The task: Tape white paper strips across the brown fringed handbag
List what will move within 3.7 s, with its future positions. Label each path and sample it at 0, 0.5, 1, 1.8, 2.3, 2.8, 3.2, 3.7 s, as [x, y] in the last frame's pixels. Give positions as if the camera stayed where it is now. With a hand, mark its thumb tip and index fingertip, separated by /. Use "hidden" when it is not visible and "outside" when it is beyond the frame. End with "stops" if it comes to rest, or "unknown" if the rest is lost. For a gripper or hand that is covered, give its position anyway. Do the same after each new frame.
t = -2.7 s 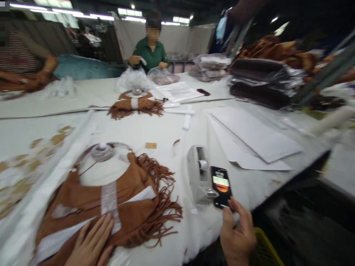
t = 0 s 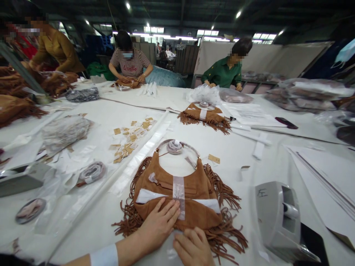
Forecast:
translucent white paper strip: [175, 245] [180, 210] [180, 201] [180, 198] [184, 203] stops
piece of clear tape: hidden hidden hidden hidden hidden [317, 245] outside [255, 233]
left hand: [171, 223]/[181, 210] [178, 218]/[181, 213] [174, 211]/[177, 214] [190, 244]/[185, 204] [185, 237]/[184, 212] [183, 236]/[183, 211] [185, 238]/[183, 211] [187, 237]/[185, 205]
right hand: [180, 244]/[173, 241] [186, 210]/[176, 208] [180, 198]/[181, 203] [182, 191]/[181, 191] [221, 200]/[216, 199] [325, 250]/[310, 253] outside [256, 240]/[254, 237]

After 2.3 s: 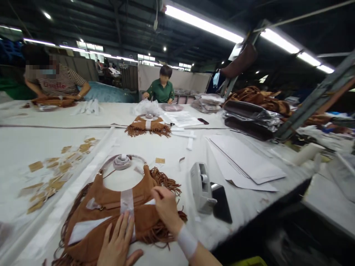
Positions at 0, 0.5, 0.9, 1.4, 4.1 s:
piece of clear tape: hidden [208, 189] [211, 211] [181, 201] hidden
left hand: [137, 242]/[134, 217] [136, 242]/[133, 218] [137, 243]/[133, 217] [138, 240]/[132, 210] [125, 203]/[126, 187]
right hand: [156, 189]/[154, 190] [209, 189]/[208, 196] [212, 208]/[209, 214] [180, 205]/[182, 205] [127, 203]/[113, 196]

